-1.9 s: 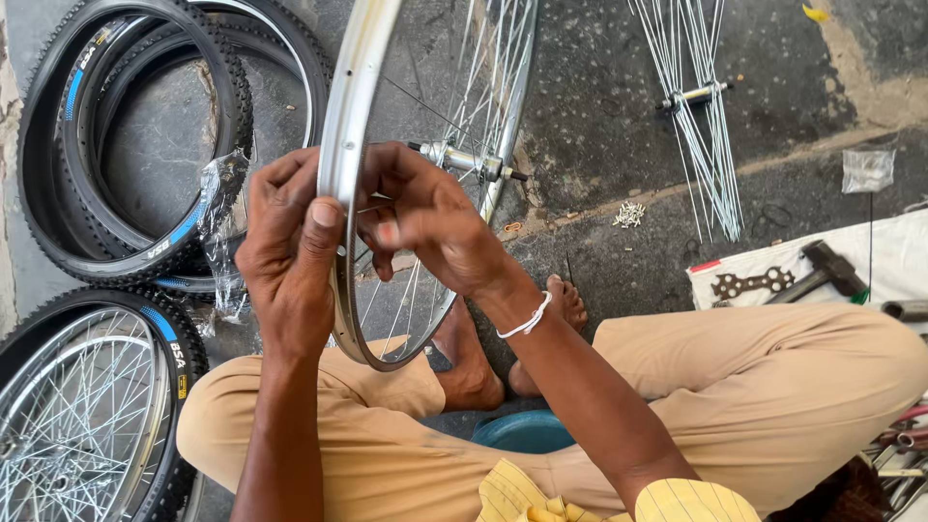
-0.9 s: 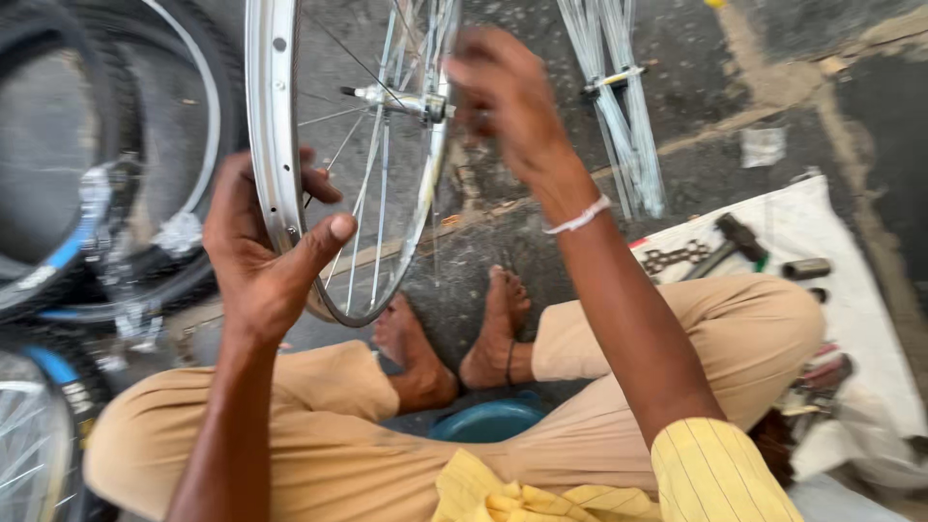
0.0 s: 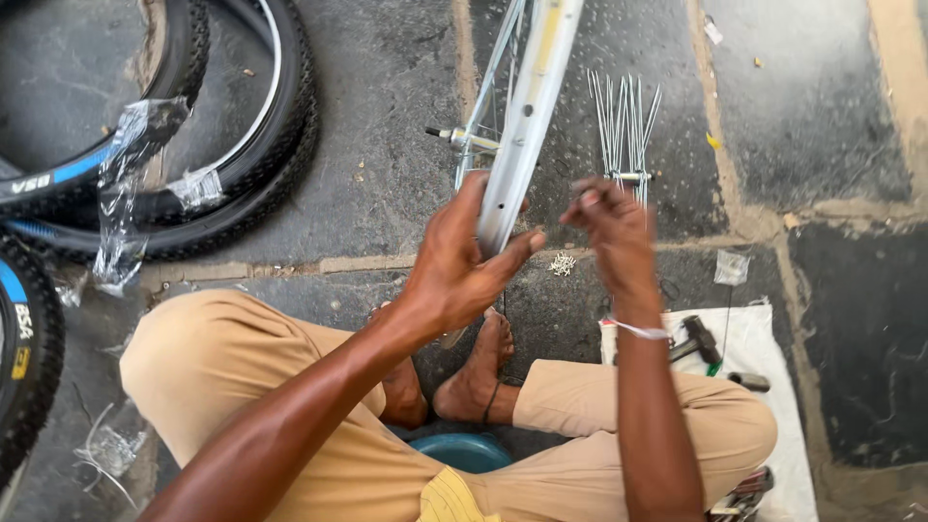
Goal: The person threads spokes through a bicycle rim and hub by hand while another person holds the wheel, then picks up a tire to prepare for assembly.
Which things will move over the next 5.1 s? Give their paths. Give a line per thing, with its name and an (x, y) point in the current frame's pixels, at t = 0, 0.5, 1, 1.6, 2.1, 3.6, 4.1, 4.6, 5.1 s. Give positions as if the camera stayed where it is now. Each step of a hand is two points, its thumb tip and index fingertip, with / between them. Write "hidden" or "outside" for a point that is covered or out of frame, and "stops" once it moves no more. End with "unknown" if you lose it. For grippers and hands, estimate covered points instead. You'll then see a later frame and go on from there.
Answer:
silver spoked bicycle wheel: (500, 145) (479, 159) (502, 140) (506, 148) (509, 151) (484, 150) (469, 153) (501, 167) (484, 154)
left hand: (540, 242)/(512, 197) (545, 246)/(531, 186) (492, 191)/(494, 158) (415, 181)/(416, 144) (406, 185)/(402, 153) (474, 246)/(444, 204) (498, 257)/(461, 200) (516, 263)/(496, 209) (506, 245)/(467, 218)
right hand: (580, 210)/(576, 204) (510, 205)/(505, 160) (519, 180)/(505, 169) (427, 192)/(405, 170) (424, 206)/(408, 183) (477, 233)/(464, 231) (461, 217)/(471, 225) (491, 222)/(484, 191) (574, 261)/(576, 257)

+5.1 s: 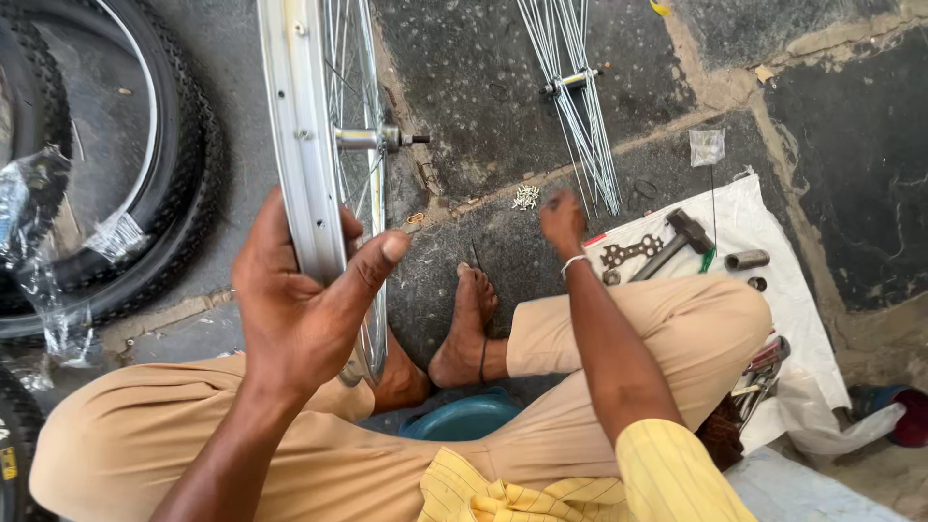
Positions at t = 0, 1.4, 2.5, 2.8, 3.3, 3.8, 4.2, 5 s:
silver spoked bicycle wheel: (336, 139) (336, 156) (333, 153) (358, 158) (356, 153) (362, 156) (360, 155) (340, 142)
small round metal spoke key: hidden (339, 203) hidden hidden (276, 256) hidden hidden hidden
left hand: (399, 240)/(347, 220) (432, 234)/(393, 182) (208, 221)/(224, 176) (219, 222)/(227, 171) (215, 225)/(229, 179) (220, 221)/(236, 169) (222, 223)/(236, 172) (335, 166)/(333, 117)
right hand: (546, 196)/(549, 191) (369, 215)/(325, 174) (271, 235)/(238, 201) (258, 216)/(220, 229) (267, 244)/(245, 207) (265, 217)/(227, 213) (266, 223)/(225, 212) outside/(287, 13)

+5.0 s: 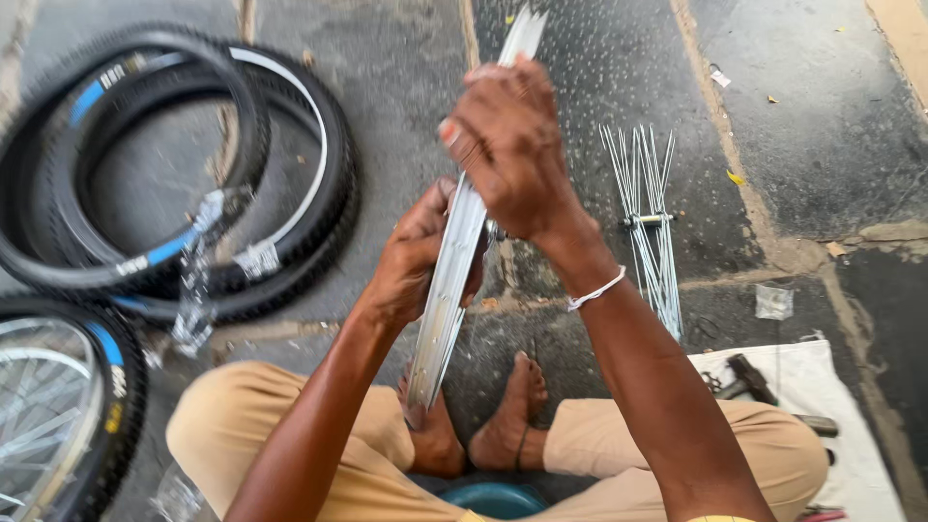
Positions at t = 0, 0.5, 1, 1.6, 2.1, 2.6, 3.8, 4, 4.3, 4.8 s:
silver spoked bicycle wheel: (471, 218) (480, 223) (482, 223) (462, 186) (469, 195) (479, 203) (455, 226) (462, 226) (466, 226) (467, 216)
left hand: (465, 233)/(468, 200) (470, 232)/(461, 196) (472, 224)/(478, 195) (463, 263)/(436, 212) (494, 272)/(464, 226) (524, 284)/(499, 249) (426, 257)/(427, 228) (378, 268)/(391, 243) (342, 283)/(352, 257) (334, 288)/(330, 271)
right hand: (448, 121)/(459, 132) (465, 121)/(469, 132) (472, 118)/(471, 133) (590, 200)/(599, 200) (600, 317)/(609, 312) (592, 267)/(589, 263) (452, 265)/(430, 242) (409, 275)/(383, 253) (361, 304)/(347, 282) (344, 160)/(364, 145)

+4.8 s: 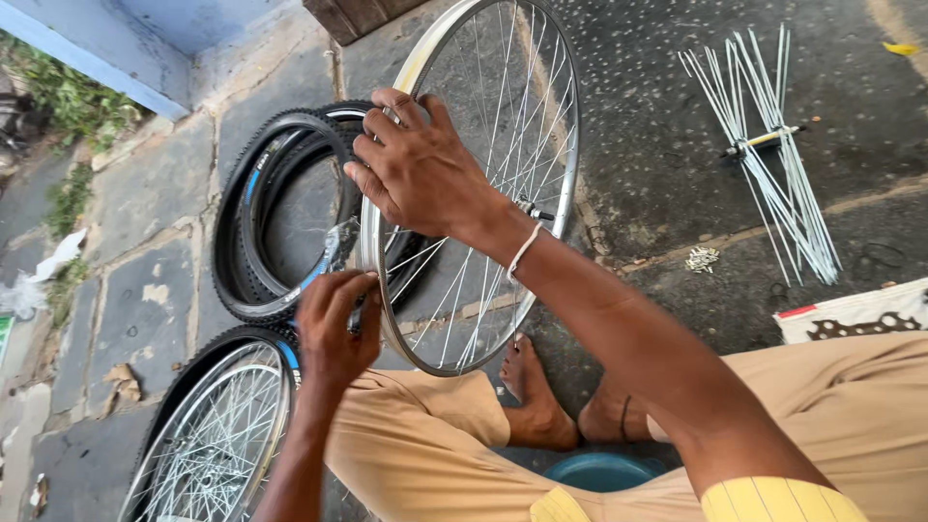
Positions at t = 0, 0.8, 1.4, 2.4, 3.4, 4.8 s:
left hand: (375, 288)/(368, 273) (372, 264)/(368, 233) (405, 256)/(405, 217) (402, 248)/(410, 229) (496, 294)/(468, 248) (526, 272)/(499, 254)
right hand: (349, 172)/(369, 154) (357, 154)/(374, 144) (377, 132)/(389, 127) (373, 137)/(382, 126) (507, 282)/(505, 261) (651, 217)/(647, 218)

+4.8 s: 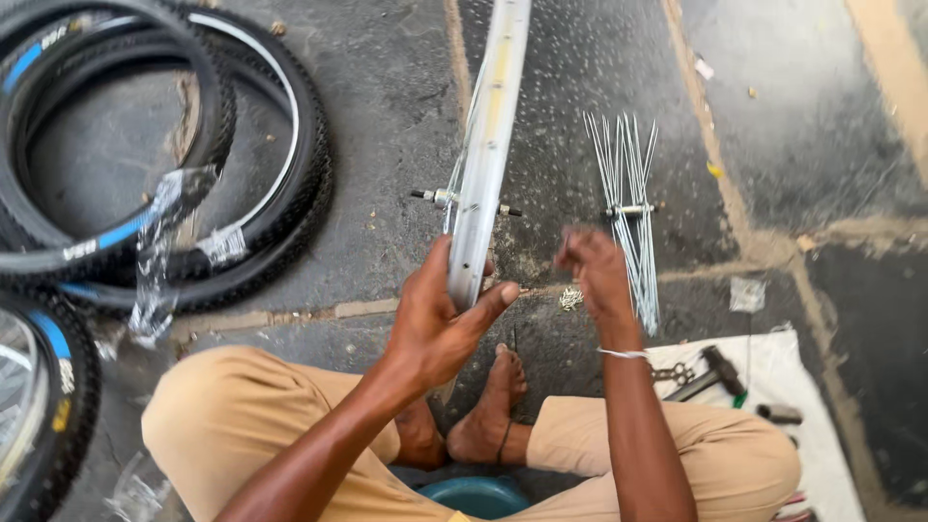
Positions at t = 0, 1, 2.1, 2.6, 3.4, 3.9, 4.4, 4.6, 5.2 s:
silver spoked bicycle wheel: (471, 200) (448, 209) (481, 206) (477, 209) (463, 167) (465, 201) (477, 215) (480, 220) (452, 227)
left hand: (514, 290)/(481, 265) (493, 298)/(485, 252) (362, 259)/(370, 230) (365, 262)/(368, 232) (420, 243)/(389, 193) (480, 281)/(452, 241) (513, 306)/(498, 258) stops
right hand: (572, 249)/(567, 249) (471, 275)/(456, 222) (383, 263)/(362, 262) (377, 265)/(361, 273) (561, 173)/(558, 169) (580, 316)/(589, 310) (574, 284)/(579, 280) (589, 227)/(580, 218) (496, 270)/(481, 221)

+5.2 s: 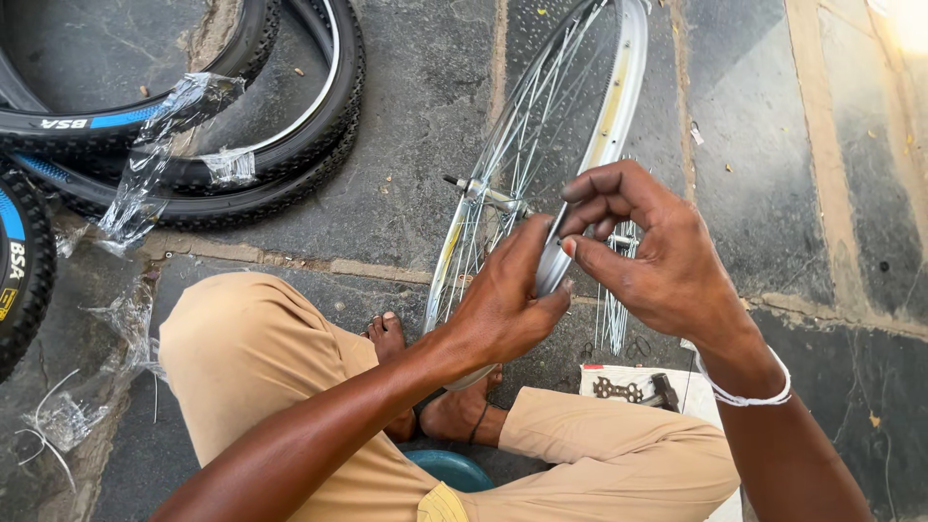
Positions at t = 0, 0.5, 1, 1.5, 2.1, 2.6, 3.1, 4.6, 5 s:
silver spoked bicycle wheel: (534, 196) (511, 188) (514, 163) (517, 161) (521, 166) (529, 161) (560, 183) (543, 179) (522, 165)
small round metal spoke key: (557, 222) (475, 196) (386, 167) (384, 172) hidden hidden hidden hidden hidden
left hand: (568, 289)/(565, 234) (483, 220)/(487, 190) (392, 179)/(406, 154) (389, 181)/(411, 157) (384, 181)/(402, 166) (543, 41)/outside (581, 77)/(575, 43) (556, 96)/(542, 47) (535, 122)/(531, 71)
right hand: (570, 247)/(571, 196) (523, 53)/(530, 67) (449, 12)/(458, 27) (451, 15)/(459, 32) (466, 17)/(478, 20) (439, 169)/(426, 177) (473, 156)/(451, 160) (468, 171)/(463, 155) (489, 318)/(495, 305)

